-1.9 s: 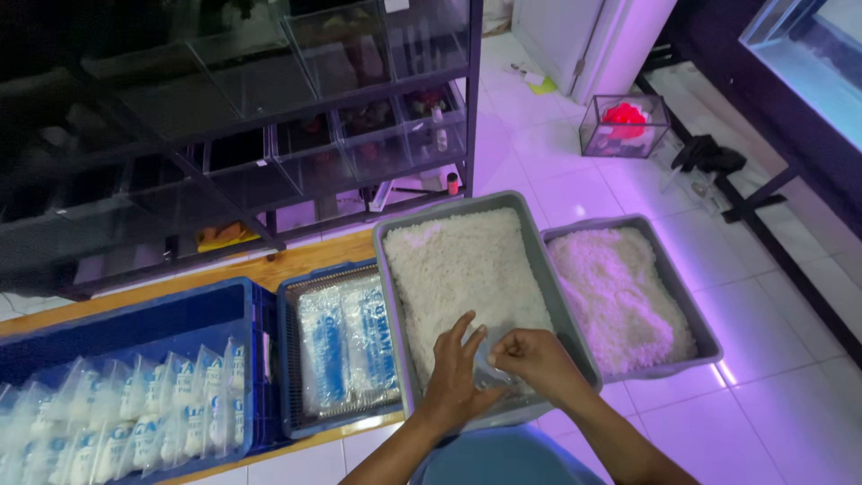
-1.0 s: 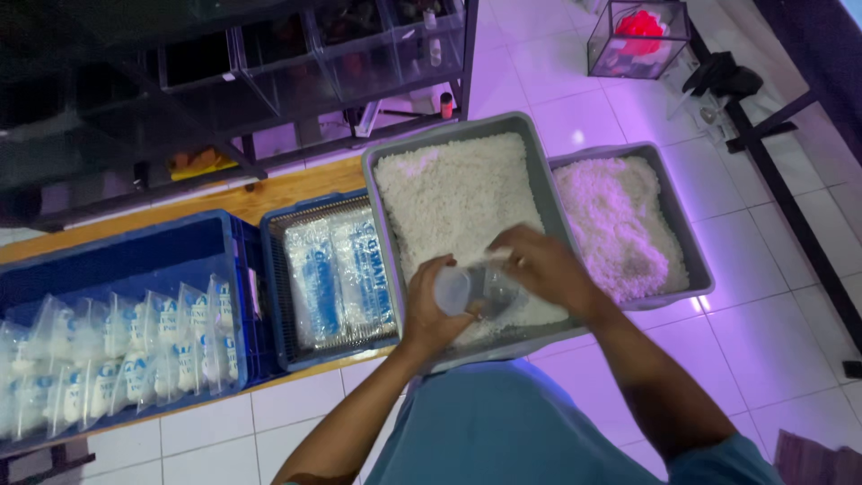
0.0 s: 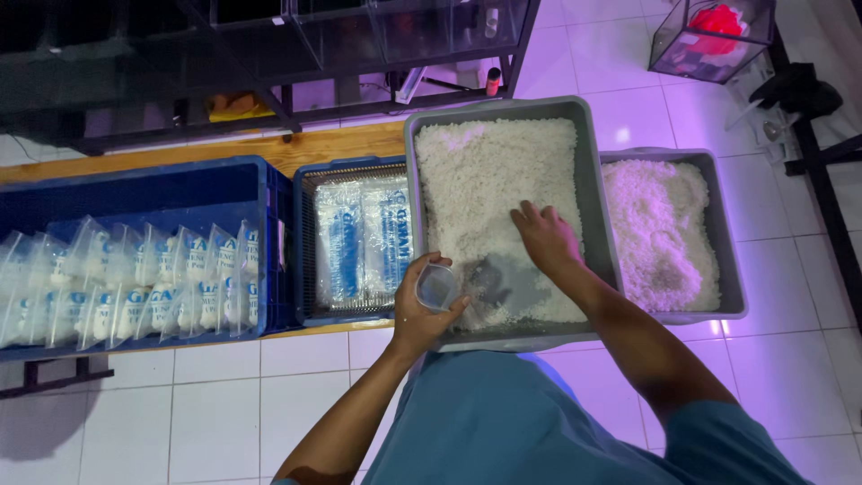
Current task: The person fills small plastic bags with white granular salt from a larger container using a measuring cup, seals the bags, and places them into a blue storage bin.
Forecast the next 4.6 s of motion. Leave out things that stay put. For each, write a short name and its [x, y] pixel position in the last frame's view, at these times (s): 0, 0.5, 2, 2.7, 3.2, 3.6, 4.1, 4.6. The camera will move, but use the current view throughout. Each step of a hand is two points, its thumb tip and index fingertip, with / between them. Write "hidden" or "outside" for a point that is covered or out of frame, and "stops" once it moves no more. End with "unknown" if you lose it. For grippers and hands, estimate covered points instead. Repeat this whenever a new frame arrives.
small clear plastic bag: [438, 288] [450, 289] [485, 275] [459, 292] [458, 292] [465, 273] [448, 284] [461, 296]
clear plastic measuring cup: [499, 266] [491, 259] [526, 250] [531, 233] [520, 244] [525, 235] [491, 281] [500, 274]
left hand: [468, 299]/[433, 254] [481, 302]/[449, 259] [504, 292]/[478, 244] [488, 305]/[453, 263] [485, 305]/[452, 261] [493, 285]/[461, 243] [480, 296]/[442, 253] [484, 314]/[455, 269]
right hand: [533, 229]/[517, 215] [506, 270]/[496, 240] [556, 260]/[528, 239] [556, 243]/[538, 211] [534, 261]/[528, 222] [527, 242]/[532, 213] [506, 287]/[482, 261] [508, 286]/[493, 250]

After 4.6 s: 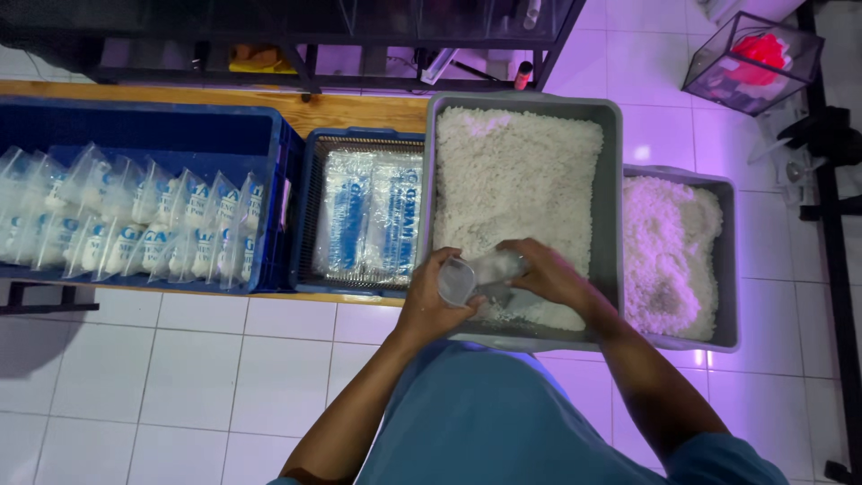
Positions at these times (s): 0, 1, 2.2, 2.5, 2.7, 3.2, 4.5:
small clear plastic bag: [457, 282] [481, 271] [506, 275] [502, 276] [501, 273] [470, 281] [509, 276]
clear plastic measuring cup: [500, 267] [534, 242] [539, 262] [532, 262] [550, 248] hidden [545, 268]
left hand: [478, 303]/[455, 253] [499, 290]/[477, 241] [515, 301]/[505, 247] [508, 301]/[499, 246] [513, 300]/[496, 245] [488, 303]/[469, 253] [518, 298]/[508, 252]
right hand: [505, 280]/[497, 242] [569, 262]/[549, 220] [557, 293]/[533, 248] [554, 285]/[518, 262] [571, 274]/[551, 233] [483, 309]/[479, 285] [561, 295]/[535, 254]

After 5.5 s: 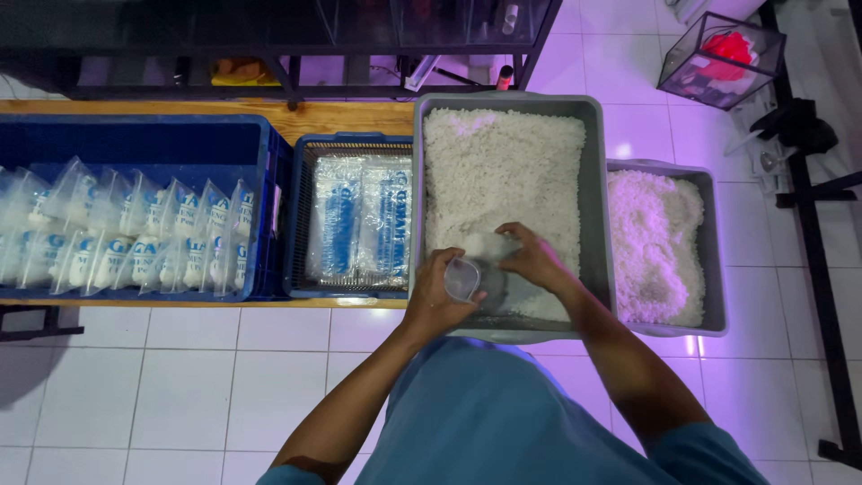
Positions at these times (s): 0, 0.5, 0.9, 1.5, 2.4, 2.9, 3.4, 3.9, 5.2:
small clear plastic bag: [462, 279] [503, 265] [486, 269] [461, 279] [502, 263] [495, 266] [463, 268] [457, 274] [475, 275]
clear plastic measuring cup: [490, 247] [529, 248] [535, 236] [542, 239] [554, 245] [522, 249] [521, 284] [481, 288] [528, 252]
left hand: [483, 296]/[460, 253] [513, 284]/[499, 238] [500, 286]/[483, 244] [476, 295]/[458, 254] [512, 284]/[498, 238] [508, 286]/[492, 236] [482, 287]/[466, 237] [473, 296]/[462, 248] [484, 297]/[473, 248]
right hand: [497, 267]/[497, 232] [551, 273]/[522, 243] [555, 258]/[537, 224] [491, 260]/[465, 250] [567, 268]/[554, 220] [543, 258]/[511, 252] [541, 292]/[515, 267] [483, 309]/[473, 275] [540, 270]/[530, 232]

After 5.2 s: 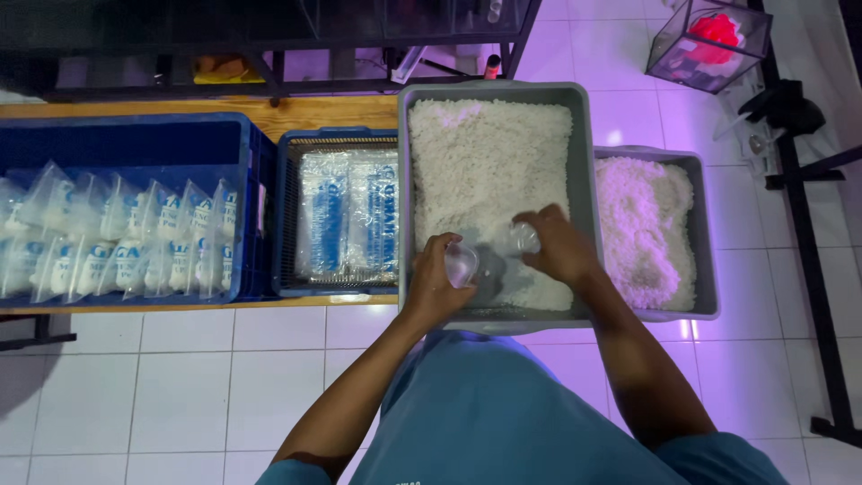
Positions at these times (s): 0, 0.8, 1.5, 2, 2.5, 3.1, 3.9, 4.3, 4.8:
small clear plastic bag: [461, 265] [446, 270] [476, 263] [458, 262] [445, 254] [447, 269] [476, 268] [481, 271] [515, 276]
clear plastic measuring cup: [515, 240] [479, 262] [499, 248] [514, 239] [501, 243] [489, 247] [494, 253] [531, 226] [524, 253]
left hand: [471, 287]/[458, 239] [462, 287]/[445, 242] [484, 283]/[470, 233] [473, 281]/[454, 239] [462, 270]/[442, 224] [461, 288]/[448, 244] [489, 284]/[473, 238] [492, 290]/[478, 247] [528, 298]/[516, 251]
right hand: [527, 258]/[516, 220] [476, 285]/[472, 247] [518, 275]/[482, 240] [535, 261]/[518, 218] [467, 300]/[468, 263] [499, 269]/[501, 231] [515, 274]/[479, 256] [555, 235]/[523, 209] [540, 235]/[512, 239]

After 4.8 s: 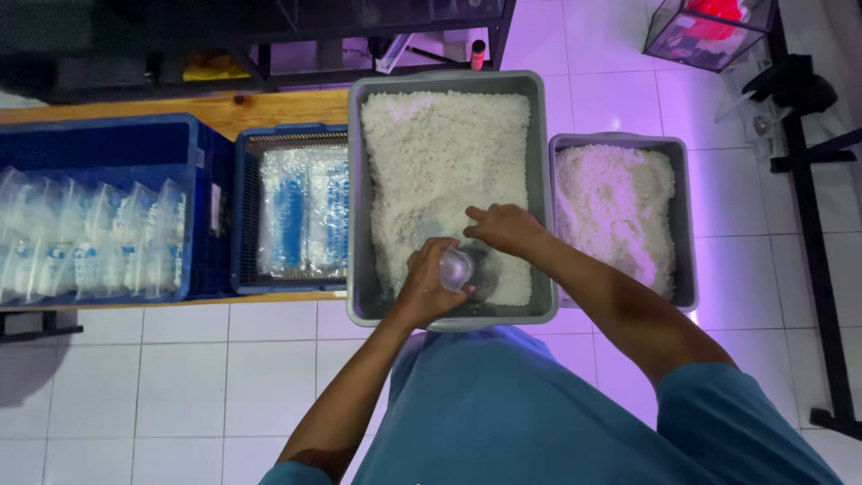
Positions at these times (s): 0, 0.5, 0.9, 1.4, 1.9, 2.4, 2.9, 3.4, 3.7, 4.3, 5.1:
clear plastic measuring cup: [477, 245] [485, 268] [507, 240] [460, 248] [484, 250] [492, 265] [499, 248] [469, 240] [478, 245] [495, 255] [454, 246]
left hand: [469, 292]/[456, 244] [471, 287]/[448, 242] [466, 287]/[446, 241] [469, 277]/[447, 231] [470, 284]/[449, 242] [471, 283]/[449, 244] [472, 281]/[446, 239] [467, 281]/[442, 240] [466, 280]/[442, 242] [465, 278]/[441, 241] [465, 279]/[436, 235]
right hand: [492, 227]/[465, 231] [510, 256]/[472, 256] [529, 253]/[502, 211] [482, 262]/[446, 255] [499, 227]/[465, 236] [515, 249]/[473, 249] [522, 266]/[485, 228] [486, 260]/[451, 247] [467, 237]/[474, 208] [523, 258]/[491, 234] [484, 259]/[443, 249]

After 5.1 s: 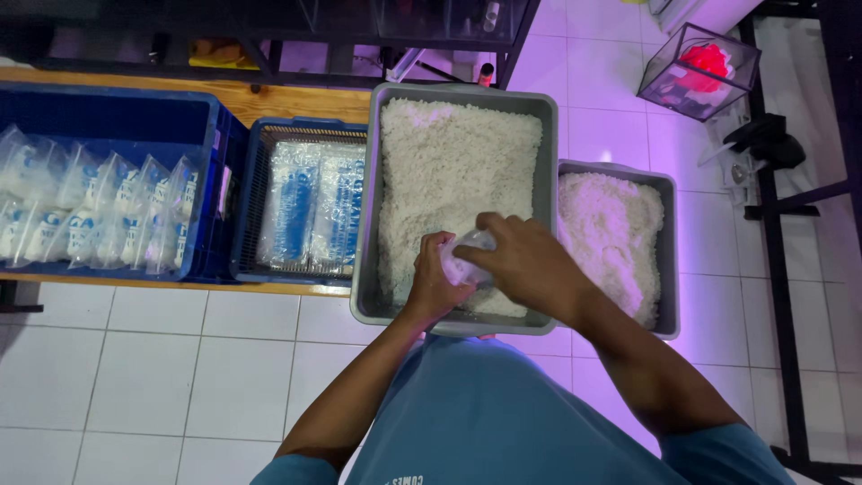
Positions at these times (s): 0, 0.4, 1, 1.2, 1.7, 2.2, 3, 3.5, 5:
clear plastic measuring cup: [473, 249] [486, 258] [501, 271] [514, 247] [468, 252] [487, 266] [508, 242] [473, 243] [466, 253]
right hand: [501, 265]/[462, 252] [508, 244]/[475, 241] [528, 268]/[493, 253] [545, 258]/[509, 229] [486, 261]/[461, 260] [504, 253]/[482, 258] [533, 257]/[493, 218] [488, 254]/[459, 249] [475, 269]/[457, 267]

